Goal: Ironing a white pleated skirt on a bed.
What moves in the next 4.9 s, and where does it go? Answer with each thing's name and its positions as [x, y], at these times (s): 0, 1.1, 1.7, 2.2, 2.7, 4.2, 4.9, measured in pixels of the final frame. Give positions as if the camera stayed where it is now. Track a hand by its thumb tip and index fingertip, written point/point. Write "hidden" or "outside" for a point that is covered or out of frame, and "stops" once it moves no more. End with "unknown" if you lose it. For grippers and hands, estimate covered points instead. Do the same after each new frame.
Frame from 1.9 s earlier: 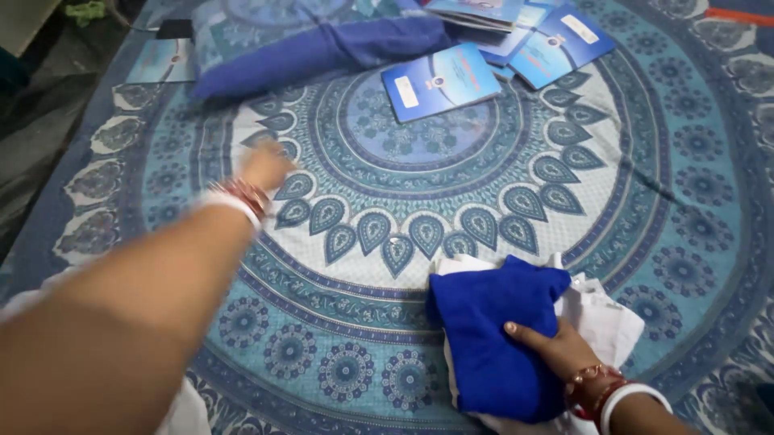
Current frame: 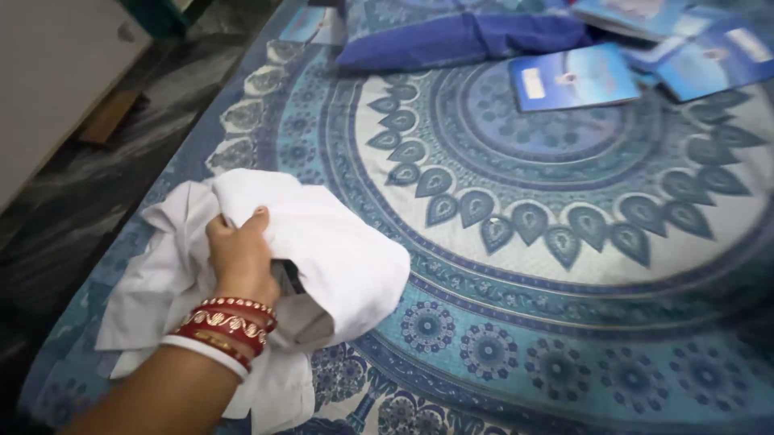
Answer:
royal blue shirt: hidden outside outside outside [694, 87] [289, 190] [289, 190]
white pleated skirt: [317, 254] [365, 290] [265, 336] [100, 402] [124, 425] [570, 416] [590, 422]
left hand: [263, 205]/[241, 199] [329, 223]/[291, 185] [217, 266]/[161, 236] [40, 332]/outside [47, 364]/outside [510, 237]/[510, 143] outside
right hand: [684, 241]/[670, 230] outside unknown

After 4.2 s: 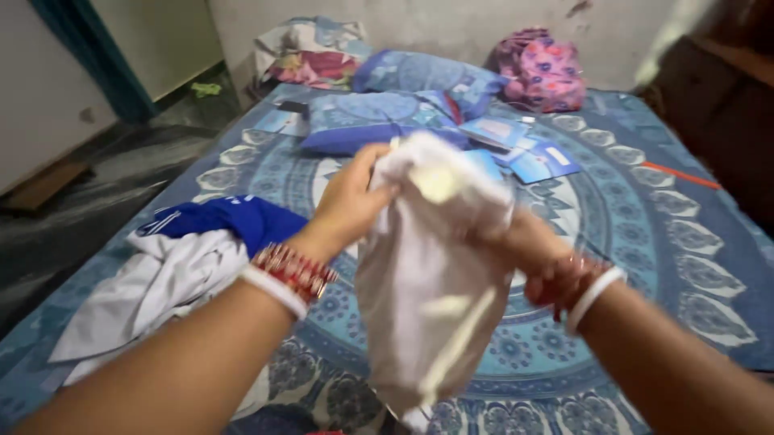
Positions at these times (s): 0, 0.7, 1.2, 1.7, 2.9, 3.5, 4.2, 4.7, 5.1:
white pleated skirt: [429, 272] [470, 352] [464, 331] [464, 338] [449, 326] [474, 314] [510, 157] [481, 357] [486, 371]
left hand: [396, 183]/[394, 147] [380, 427]/[391, 420] [449, 399]/[463, 354] [436, 373]/[431, 375] [458, 294]/[455, 281] [409, 272]/[405, 258] [412, 66]/[419, 61] [377, 417]/[388, 397] outside
right hand: [459, 226]/[456, 206] outside [485, 388]/[483, 383] [485, 362]/[482, 362] [475, 289]/[478, 292] [530, 262]/[500, 272] [675, 102]/[666, 90] outside outside

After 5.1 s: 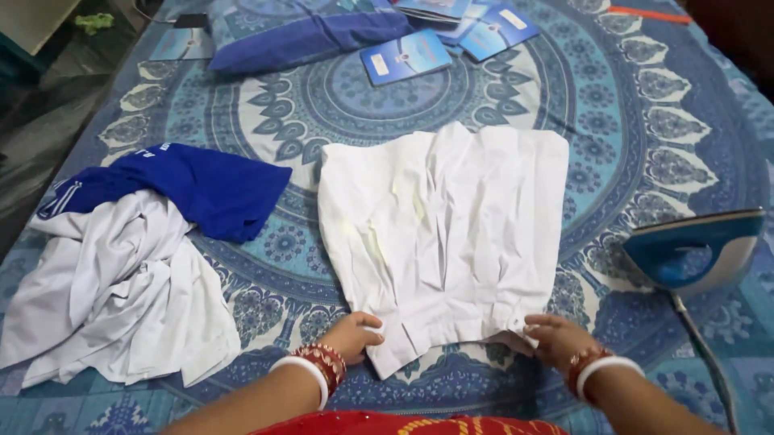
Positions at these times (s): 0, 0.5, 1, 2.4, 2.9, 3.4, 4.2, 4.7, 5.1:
white pleated skirt: [445, 242] [463, 284] [454, 261] [454, 242] [463, 251] stops
left hand: [381, 338]/[380, 322] [392, 393]/[398, 376] [329, 251]/[329, 263] [325, 177]/[339, 174] [351, 187]/[356, 184] [367, 180]/[373, 178] [367, 171]/[371, 172] [369, 188]/[372, 180] [378, 185]/[382, 180]
right hand: [533, 329]/[527, 322] [593, 382]/[592, 381] [412, 346]/[406, 336] [396, 339]/[399, 334] [405, 351]/[404, 336] [408, 318]/[407, 310] [415, 316]/[413, 303] [412, 329]/[406, 312] [410, 337]/[408, 314]

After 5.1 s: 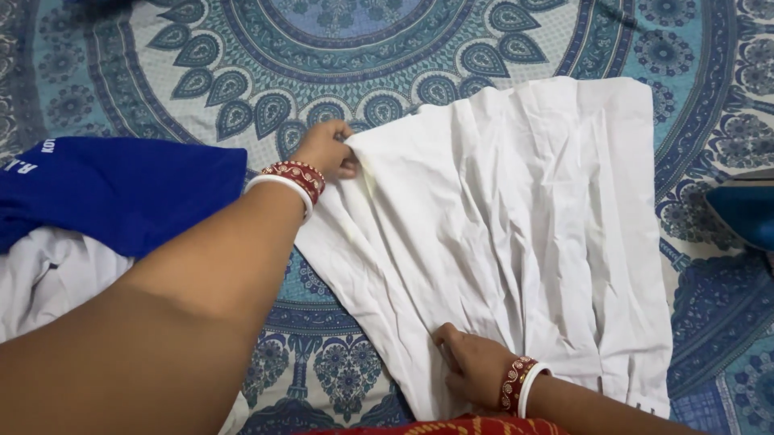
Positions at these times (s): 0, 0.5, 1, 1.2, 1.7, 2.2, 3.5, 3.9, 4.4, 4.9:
white pleated skirt: [508, 242] [509, 244] [508, 246] [505, 241] [492, 238] [491, 246] [498, 240] [496, 240] [493, 230] [502, 227]
left hand: [352, 152]/[356, 141] [346, 128]/[345, 145] [349, 147]/[337, 143] [375, 132]/[362, 123] [386, 108]/[401, 103] [383, 145]/[397, 132] [409, 103]/[407, 108] [420, 117]/[407, 106] [433, 111]/[439, 91] [416, 105]/[422, 104]
right hand: [452, 376]/[441, 340] [451, 380]/[441, 341] [452, 383]/[440, 345] [456, 349]/[456, 335] [476, 345]/[486, 319] [468, 350]/[477, 343] [472, 331]/[487, 327] [493, 318]/[502, 321] [526, 303]/[544, 280] [519, 314]/[516, 264]

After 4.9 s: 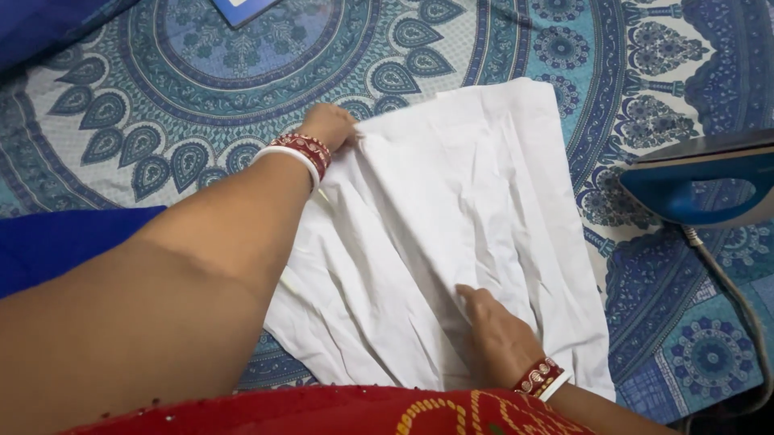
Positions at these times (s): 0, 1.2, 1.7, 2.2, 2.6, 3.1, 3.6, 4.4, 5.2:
white pleated skirt: [447, 248] [437, 238] [431, 240] [420, 237] [414, 237] [429, 238] [430, 236] [423, 236] [428, 245]
left hand: [351, 133]/[356, 132] [399, 127]/[387, 122] [397, 126]/[387, 123] [374, 117]/[379, 114] [374, 124]/[396, 121] [389, 131]/[387, 129] [429, 120]/[427, 106] [424, 102]/[424, 112] [426, 124]/[406, 108]
right hand: [470, 338]/[459, 288] [482, 320]/[497, 300] [476, 326]/[488, 327] [481, 323]/[486, 315] [483, 328]/[479, 315] [479, 324]/[488, 318] [497, 322]/[516, 322] [503, 314]/[525, 319] [495, 330]/[485, 310]

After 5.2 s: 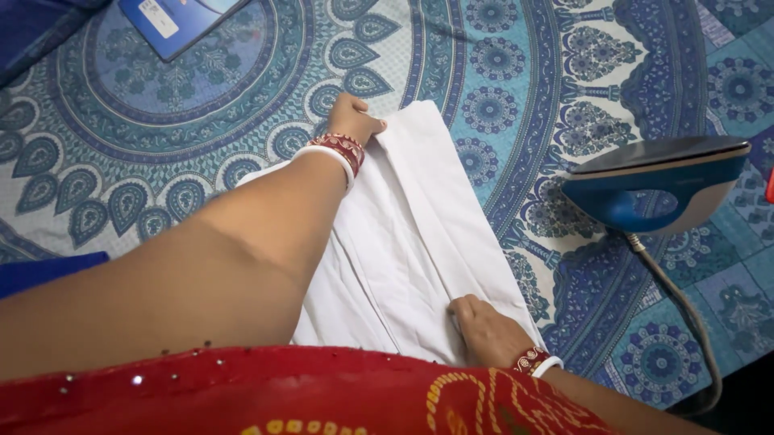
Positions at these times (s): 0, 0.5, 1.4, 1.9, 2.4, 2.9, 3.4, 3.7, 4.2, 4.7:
white pleated skirt: [393, 248] [395, 249] [382, 247] [373, 262] [368, 258] [367, 262] [345, 266] [330, 268] [344, 290] [350, 278]
left hand: [385, 124]/[363, 110] [385, 131]/[383, 137] [377, 127]/[377, 119] [376, 134]/[378, 129] [382, 140]/[379, 134] [380, 144]/[382, 133] [364, 150]/[370, 144] [389, 191]/[379, 159] [413, 222]/[384, 168] [415, 234]/[382, 166]
right hand: [462, 329]/[452, 310] [463, 355]/[462, 336] [461, 231]/[465, 218] [416, 157]/[419, 134] [430, 123]/[429, 97] [423, 126]/[437, 109] [426, 249]/[411, 219] [432, 265]/[427, 233] [431, 197]/[436, 194] [449, 176]/[461, 180]

